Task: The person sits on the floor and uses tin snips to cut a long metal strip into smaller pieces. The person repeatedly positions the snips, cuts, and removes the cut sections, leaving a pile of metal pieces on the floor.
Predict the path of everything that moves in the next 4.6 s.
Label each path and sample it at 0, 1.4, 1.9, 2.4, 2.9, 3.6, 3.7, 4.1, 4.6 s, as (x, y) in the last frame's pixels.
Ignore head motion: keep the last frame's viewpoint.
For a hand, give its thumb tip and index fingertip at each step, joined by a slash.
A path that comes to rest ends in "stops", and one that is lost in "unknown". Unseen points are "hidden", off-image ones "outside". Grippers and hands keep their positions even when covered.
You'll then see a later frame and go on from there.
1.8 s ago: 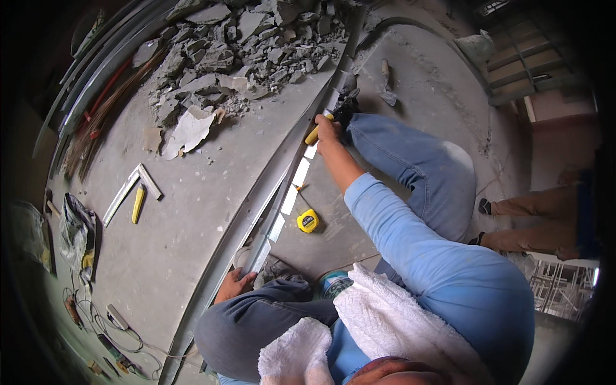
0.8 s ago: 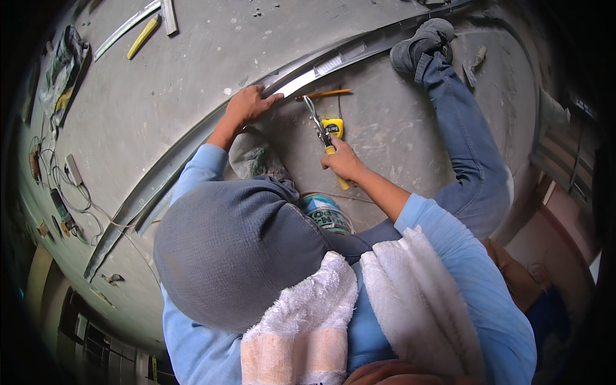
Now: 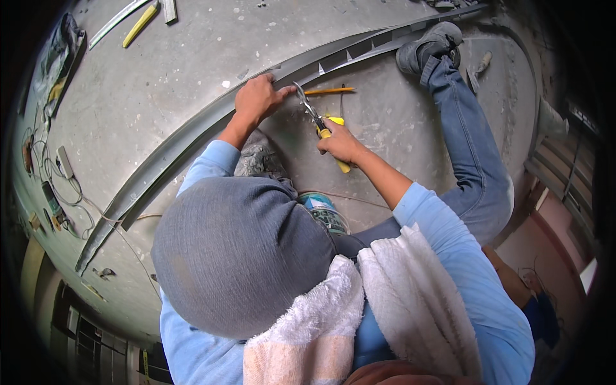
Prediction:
yellow-handled tin snips: (321, 127) (320, 120) (321, 124) (303, 138) (304, 134) (306, 134) (305, 134) (319, 139) (309, 149)
long notched metal strip: (308, 73) (306, 71) (307, 71) (311, 73) (311, 72) (312, 73) (311, 73) (289, 88) (292, 89)
left hand: (295, 89)/(272, 83) (297, 88)/(272, 86) (291, 90)/(272, 93) (293, 93)/(275, 96) (296, 94)/(276, 97) (297, 93)/(279, 96) (296, 93)/(279, 96) (273, 109)/(260, 110) (274, 117)/(264, 102)
right hand: (319, 147)/(321, 127) (318, 138)/(323, 125) (319, 144)/(322, 130) (295, 159)/(302, 142) (296, 153)/(303, 133) (297, 150)/(307, 133) (297, 150)/(307, 132) (316, 162)/(324, 136) (307, 169)/(312, 142)

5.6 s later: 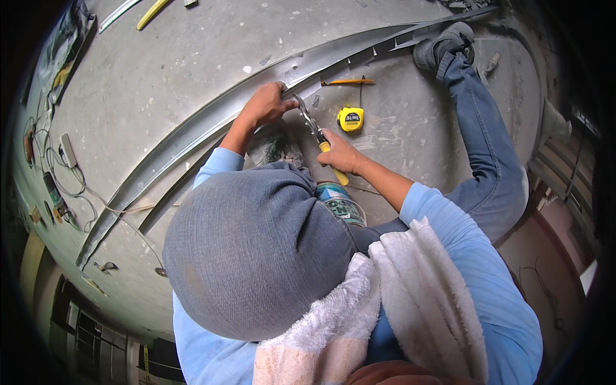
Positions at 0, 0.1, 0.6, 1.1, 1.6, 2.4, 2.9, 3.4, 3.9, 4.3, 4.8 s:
yellow-handled tin snips: (321, 139) (321, 139) (321, 135) (320, 134) (320, 134) (324, 120) (330, 127) (400, 52) (455, 42) (403, 83) (335, 133)
long notched metal strip: (308, 81) (308, 81) (309, 78) (310, 78) (310, 78) (335, 61) (328, 79) (382, 43) (416, 36) (360, 44) (338, 68)
left hand: (297, 105)/(283, 99) (297, 105)/(283, 99) (298, 102)/(284, 94) (299, 102)/(284, 94) (297, 102)/(284, 98) (276, 103)/(270, 96) (282, 116)/(277, 113) (250, 114)/(247, 113) (277, 96)/(271, 97) (326, 65)/(311, 65) (321, 89)/(307, 87)
right hand: (319, 157)/(323, 130) (319, 157)/(323, 130) (318, 153)/(323, 127) (317, 152)/(323, 126) (318, 149)/(322, 132) (315, 143)/(316, 143) (320, 140)/(322, 133) (397, 50)/(390, 48) (455, 40)/(446, 34) (392, 91)/(389, 88) (330, 152)/(334, 133)

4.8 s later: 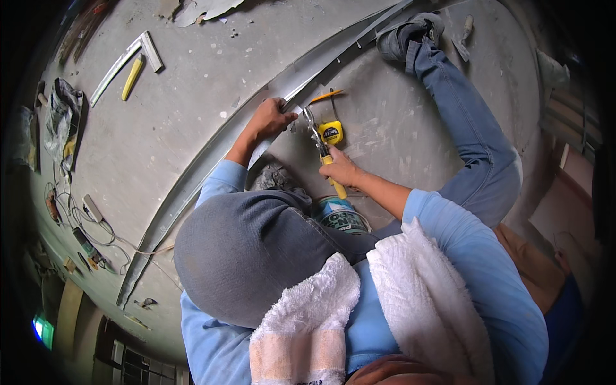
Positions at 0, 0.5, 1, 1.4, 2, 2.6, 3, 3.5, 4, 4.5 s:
left hand: (296, 116)/(284, 116) (298, 117)/(287, 118) (299, 117)/(287, 116) (302, 117)/(291, 114) (304, 116)/(292, 115) (296, 117)/(291, 119) (284, 133)/(278, 136) (292, 131)/(278, 136) stops

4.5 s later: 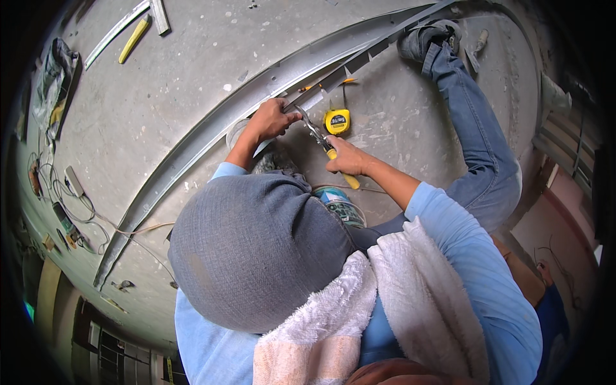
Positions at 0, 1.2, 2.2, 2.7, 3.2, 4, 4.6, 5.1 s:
yellow-handled tin snips: (327, 147) (325, 143) (317, 153) (319, 152) (320, 150) (317, 149) (314, 155) (304, 161)
long notched metal strip: (325, 78) (324, 76) (330, 82) (330, 83) (332, 81) (351, 53) (315, 73) (322, 77)
left hand: (302, 116)/(286, 118) (299, 113)/(286, 116) (303, 118)/(290, 111) (304, 119)/(289, 111) (303, 116)/(291, 107) (261, 127)/(259, 121) (259, 123)/(257, 112) (273, 125)/(263, 116)
right hand: (329, 167)/(328, 141) (327, 160)/(326, 144) (317, 173)/(321, 146) (318, 171)/(320, 149) (317, 165)/(320, 151) (315, 170)/(311, 157) (315, 174)/(316, 145) (304, 178)/(306, 148)

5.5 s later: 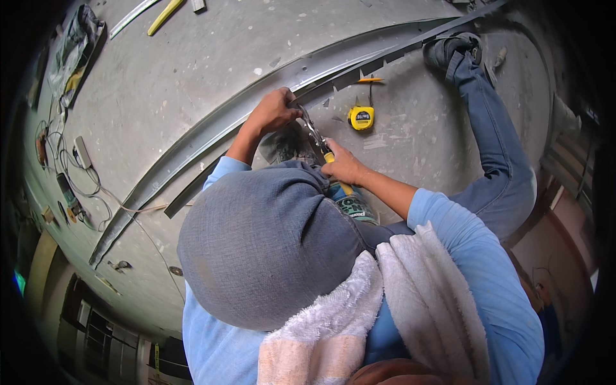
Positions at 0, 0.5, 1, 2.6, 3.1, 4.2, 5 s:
yellow-handled tin snips: (324, 150) (324, 148) (325, 148) (330, 168) (327, 162) (331, 155) (356, 151)
long notched metal strip: (352, 68) (352, 68) (353, 68) (363, 81) (363, 79) (365, 73) (411, 48)
left hand: (300, 113)/(290, 100) (300, 113)/(290, 100) (300, 112)/(290, 99) (313, 122)/(296, 123) (312, 120)/(296, 123) (316, 114)/(297, 119) (302, 111)/(305, 112)
right hand: (323, 168)/(326, 139) (322, 166)/(325, 138) (322, 166)/(325, 138) (324, 187)/(327, 166) (318, 178)/(325, 156) (323, 171)/(326, 157) (321, 142)/(339, 118)

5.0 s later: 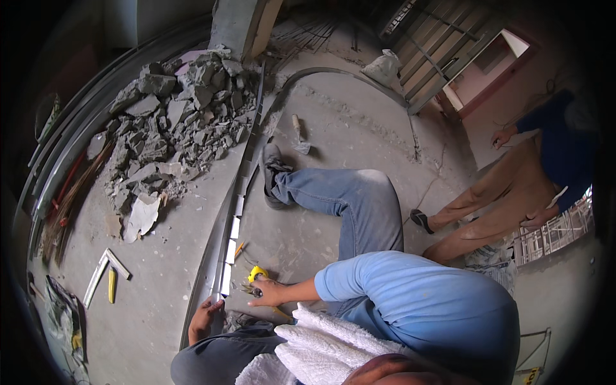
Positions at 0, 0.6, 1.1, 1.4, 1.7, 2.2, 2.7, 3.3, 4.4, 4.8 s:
long notched metal strip: (236, 212) (235, 213) (228, 214) (222, 211) (226, 206) (223, 199) (224, 197) (206, 203) (275, 184) (301, 186)
left hand: (222, 303)/(225, 301) (224, 303)/(230, 306) (218, 297)/(224, 304) (209, 298)/(215, 305) (212, 298)/(216, 307) (213, 303)/(219, 313) (208, 299)/(209, 309) (186, 329)/(192, 333) (190, 297)/(189, 297) (213, 285)/(207, 290)
right hand: (250, 309)/(251, 286) (239, 294)/(237, 295) (228, 289)/(224, 290) (219, 285)/(217, 286) (220, 293)/(224, 292) (218, 297)/(216, 297) (243, 288)/(243, 286) (247, 136)/(251, 148) (298, 154)/(298, 151) (306, 182)/(316, 183)

